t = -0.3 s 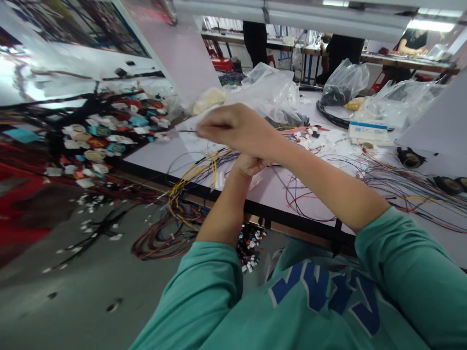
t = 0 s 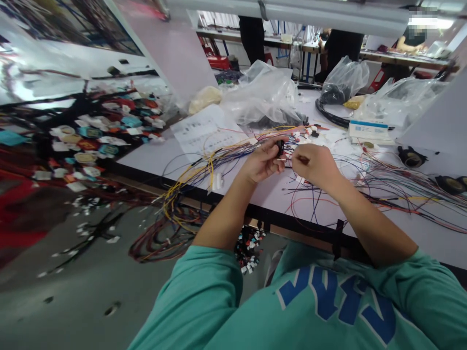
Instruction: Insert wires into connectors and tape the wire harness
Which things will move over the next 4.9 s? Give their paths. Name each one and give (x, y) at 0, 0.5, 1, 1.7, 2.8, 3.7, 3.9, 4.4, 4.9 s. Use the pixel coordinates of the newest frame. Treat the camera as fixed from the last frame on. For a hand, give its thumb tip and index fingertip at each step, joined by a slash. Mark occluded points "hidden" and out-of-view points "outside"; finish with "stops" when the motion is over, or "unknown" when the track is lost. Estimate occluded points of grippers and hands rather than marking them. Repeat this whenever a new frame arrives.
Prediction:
multicolored wire harness with black connector: (293, 165) (291, 163) (292, 165) (295, 168) (293, 152) (302, 94) (337, 84) (324, 127) (332, 126)
left hand: (281, 146)/(287, 140) (280, 154)/(288, 147) (280, 158)/(289, 148) (289, 163)/(296, 151) unknown
right hand: (294, 160)/(293, 166) (298, 162)/(293, 163) (297, 165)/(294, 170) (296, 166)/(295, 172) (307, 169)/(304, 174) (325, 151)/(328, 148) (336, 143)/(338, 142) (334, 142)/(336, 143) (344, 141)/(347, 142)

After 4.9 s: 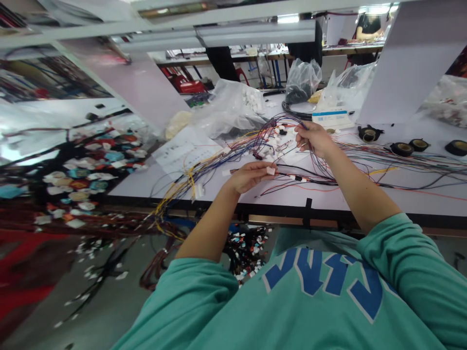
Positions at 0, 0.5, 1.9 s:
multicolored wire harness with black connector: (279, 119) (281, 117) (302, 134)
left hand: (270, 172)/(274, 168) (273, 175)/(270, 169) (257, 98)/(283, 111)
right hand: (296, 130)/(297, 130) (296, 126)/(297, 125) (305, 148)/(305, 151)

